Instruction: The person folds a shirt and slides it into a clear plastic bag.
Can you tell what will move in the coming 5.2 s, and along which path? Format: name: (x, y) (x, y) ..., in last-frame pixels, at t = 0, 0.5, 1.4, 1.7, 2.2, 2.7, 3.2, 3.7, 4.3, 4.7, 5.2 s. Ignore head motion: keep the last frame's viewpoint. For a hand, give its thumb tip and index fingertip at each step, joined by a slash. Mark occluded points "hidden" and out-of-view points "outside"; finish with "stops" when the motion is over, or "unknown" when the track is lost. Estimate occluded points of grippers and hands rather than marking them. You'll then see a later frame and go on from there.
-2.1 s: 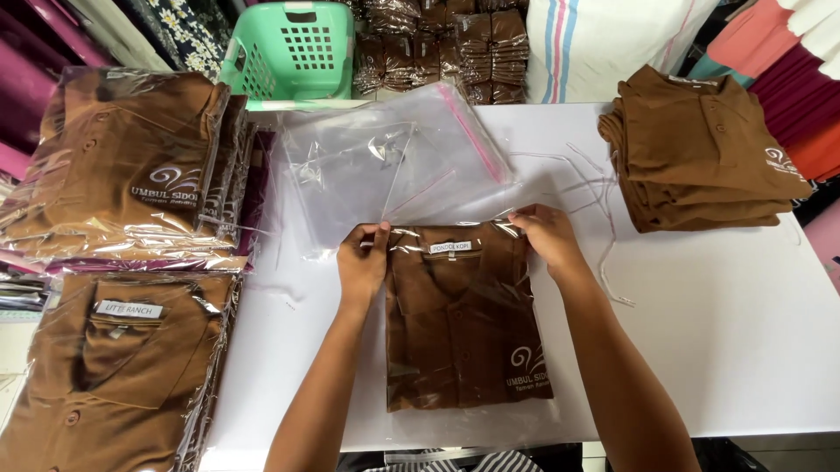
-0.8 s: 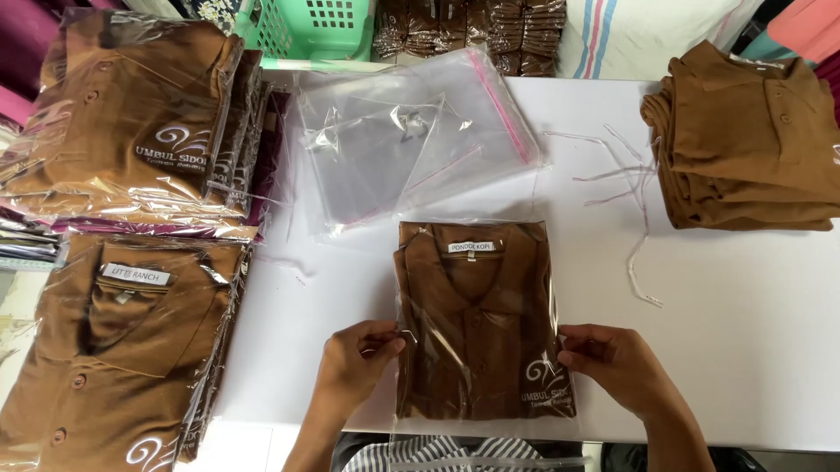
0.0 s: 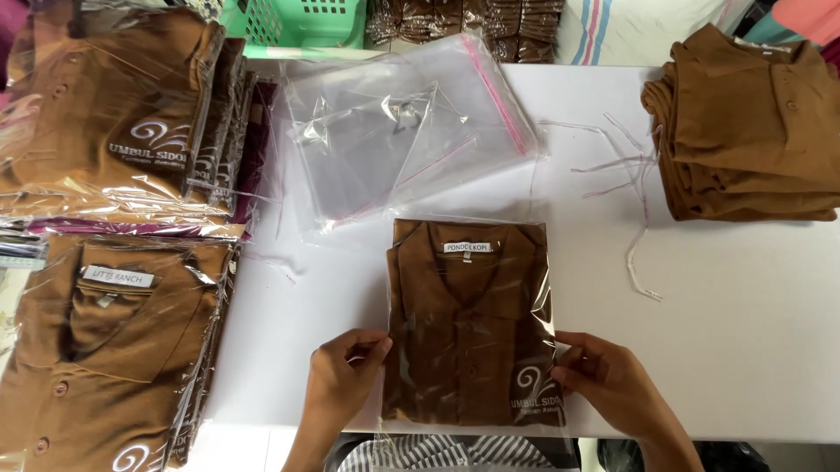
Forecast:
brown polo shirt in clear plastic bag: (471, 324) (469, 313) (466, 322) (466, 321) (469, 314) (462, 311) (451, 304) (446, 302) (447, 303) stops
left hand: (386, 343)/(387, 340) (389, 334)/(387, 327) (383, 318)/(378, 318) (408, 257)/(392, 249) (403, 234)/(405, 223) (388, 217)/(400, 221) (402, 228)/(366, 207) (451, 339)/(424, 276) (452, 304)/(434, 254) (453, 304)/(435, 254) (422, 320)/(404, 284)
right hand: (556, 374)/(550, 338) (553, 352)/(553, 331) (564, 359)/(556, 322) (530, 287)/(538, 282) (526, 236)/(516, 239) (519, 215)/(513, 227) (511, 231)/(531, 198) (471, 333)/(473, 280) (457, 312)/(452, 265) (456, 310)/(448, 266) (508, 320)/(539, 277)

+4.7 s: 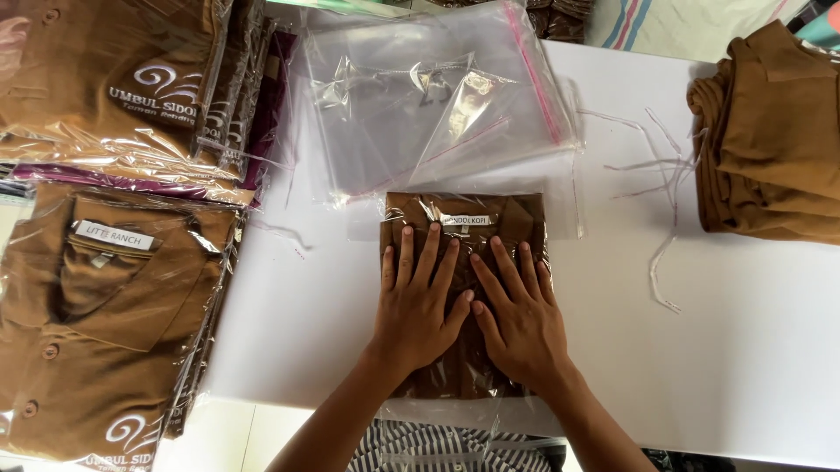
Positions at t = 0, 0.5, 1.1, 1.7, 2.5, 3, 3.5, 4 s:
brown polo shirt in clear plastic bag: (465, 296) (468, 300) (514, 296) (484, 262) (471, 300) (468, 302) stops
left hand: (470, 296)/(457, 243) (438, 311)/(422, 271) (622, 406)/(522, 311) (453, 306)/(479, 282) (400, 311)/(383, 259) (409, 230)/(401, 226) (399, 184)/(403, 180) (387, 221)/(382, 223)
right hand: (474, 304)/(471, 257) (525, 319)/(559, 276) (521, 288)/(534, 207) (555, 204)/(510, 150) (537, 303)/(539, 253) (570, 232)/(564, 227) (556, 224)/(562, 208) (566, 248)/(582, 229)

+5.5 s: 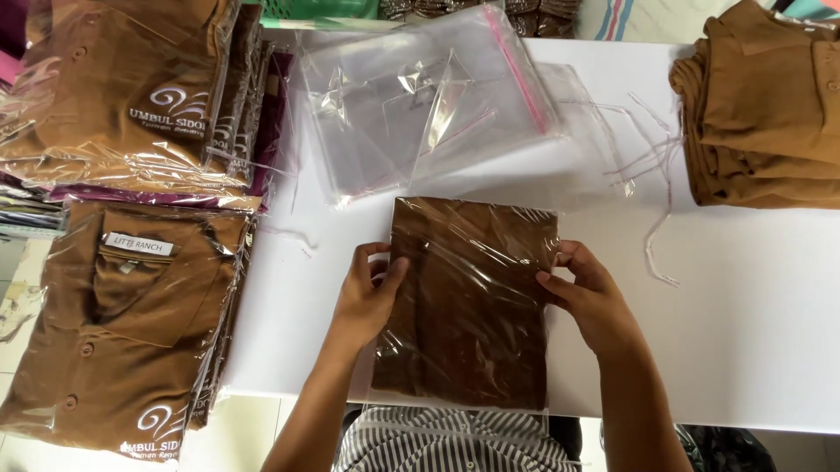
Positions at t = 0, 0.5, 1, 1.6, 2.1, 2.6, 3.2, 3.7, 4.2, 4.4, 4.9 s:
brown polo shirt in clear plastic bag: (467, 303) (458, 294) (471, 299) (473, 299) (452, 270) (478, 243) (488, 326) (490, 313) stops
left hand: (404, 261)/(390, 250) (421, 233)/(414, 213) (483, 238)/(492, 215) (517, 386)/(485, 362) (478, 342)/(480, 335) (409, 262)/(386, 230) (439, 257)/(432, 232) (438, 203)/(431, 203) (431, 208)/(428, 202) (446, 197)/(441, 193) (566, 190)/(567, 189)
right hand: (540, 271)/(541, 249) (535, 288)/(553, 254) (467, 275)/(475, 208) (450, 259)/(452, 223) (464, 231)/(497, 205) (539, 249)/(557, 244) (567, 255)/(557, 251) (547, 199)/(549, 204) (543, 223)/(541, 200) (556, 180)/(543, 184) (577, 189)/(567, 185)

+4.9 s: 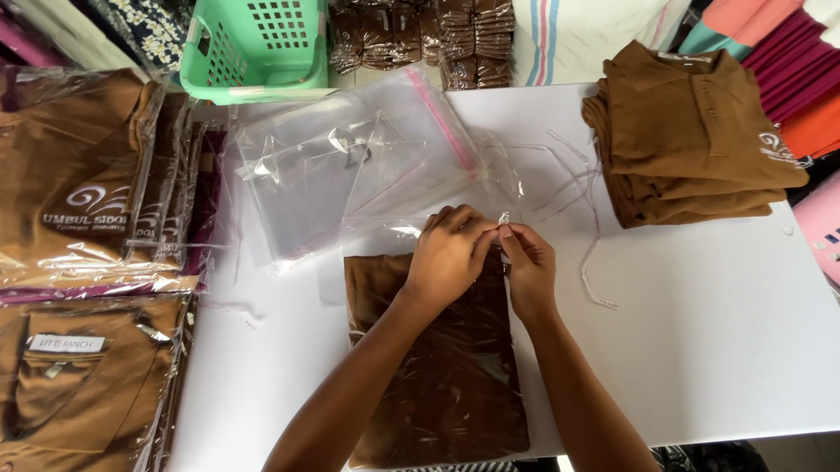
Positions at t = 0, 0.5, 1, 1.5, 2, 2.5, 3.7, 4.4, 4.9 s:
thin adhesive backing strip: hidden hidden (492, 226) (463, 220) (421, 216) (384, 226) (294, 230) (281, 266) hidden
left hand: (492, 232)/(493, 231) (502, 227)/(492, 231) (493, 223)/(490, 223) (456, 207)/(462, 204) (428, 205)/(426, 210) (397, 222)/(397, 222) (309, 210)/(304, 211) (325, 245)/(312, 263) (375, 233)/(364, 230)
right hand: (505, 228)/(496, 225) (509, 231)/(498, 230) (507, 229)/(496, 226) (509, 223)/(500, 220) (516, 224)/(508, 223) (515, 224)/(509, 222) (520, 222)/(514, 221) (499, 237)/(499, 232) (493, 249)/(504, 247)

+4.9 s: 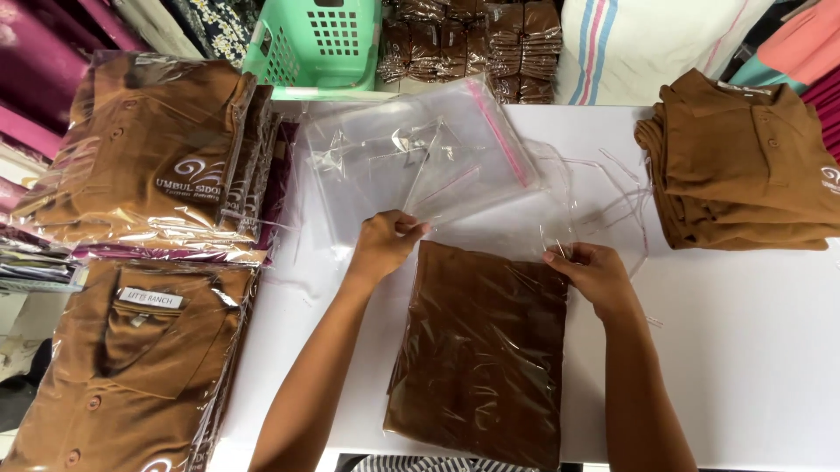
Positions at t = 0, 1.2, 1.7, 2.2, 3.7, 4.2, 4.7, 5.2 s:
brown polo shirt in clear plastic bag: (480, 351) (482, 350) (481, 357) (477, 360) (474, 354) (478, 336) (468, 322) (459, 325)
left hand: (429, 230)/(416, 227) (426, 216)/(425, 240) (426, 252)/(422, 241) (413, 274)/(401, 264) (414, 335)/(401, 319) (421, 331)/(413, 304) (389, 330)/(404, 325) (462, 326)/(445, 278)
right hand: (543, 255)/(552, 255) (562, 234)/(558, 257) (561, 277)/(557, 262) (549, 291)/(550, 270) (538, 353)/(571, 326) (540, 348)/(544, 315) (533, 319)/(536, 316) (510, 341)/(503, 294)

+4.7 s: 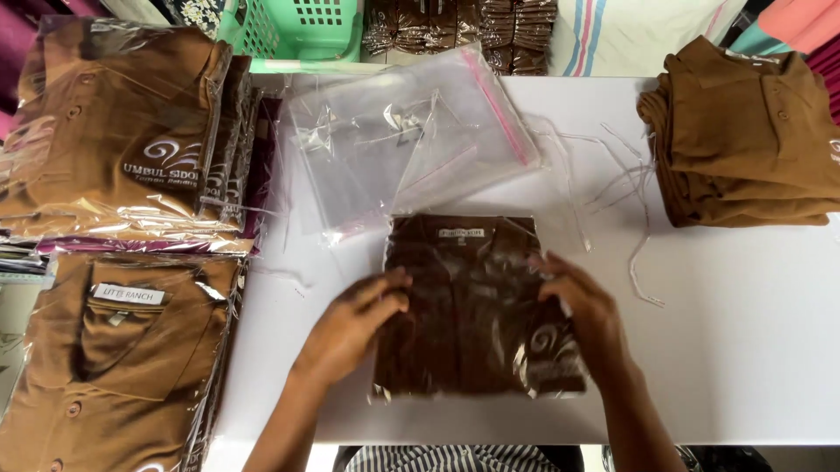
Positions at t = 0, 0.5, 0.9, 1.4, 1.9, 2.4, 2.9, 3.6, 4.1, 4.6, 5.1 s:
brown polo shirt in clear plastic bag: (472, 305) (464, 315) (461, 314) (465, 316) (516, 335) (264, 346) (144, 370) (125, 378) (117, 365) stops
empty clear plastic bag: (475, 210) (475, 210) (475, 210) (475, 210) (475, 210) (475, 210) (475, 210) (475, 210) (475, 210) (475, 210) (488, 237)
left hand: (389, 316)/(404, 310) (464, 310)/(446, 260) (466, 311)/(451, 265) (409, 314)/(370, 292) (427, 339)/(424, 308) (117, 395)/(102, 349) outside (51, 371)/(31, 330) (101, 380)/(14, 356) (412, 241)/(367, 220) (422, 231)/(409, 220)
right hand: (537, 300)/(540, 297) (515, 324)/(508, 276) (475, 311)/(475, 269) (505, 336)/(554, 296) (569, 355)/(587, 310) (360, 339)/(376, 275) (209, 380)/(244, 306) (122, 377)/(107, 327) (267, 331)/(237, 316) (578, 210)/(597, 193) (581, 217)/(589, 213)

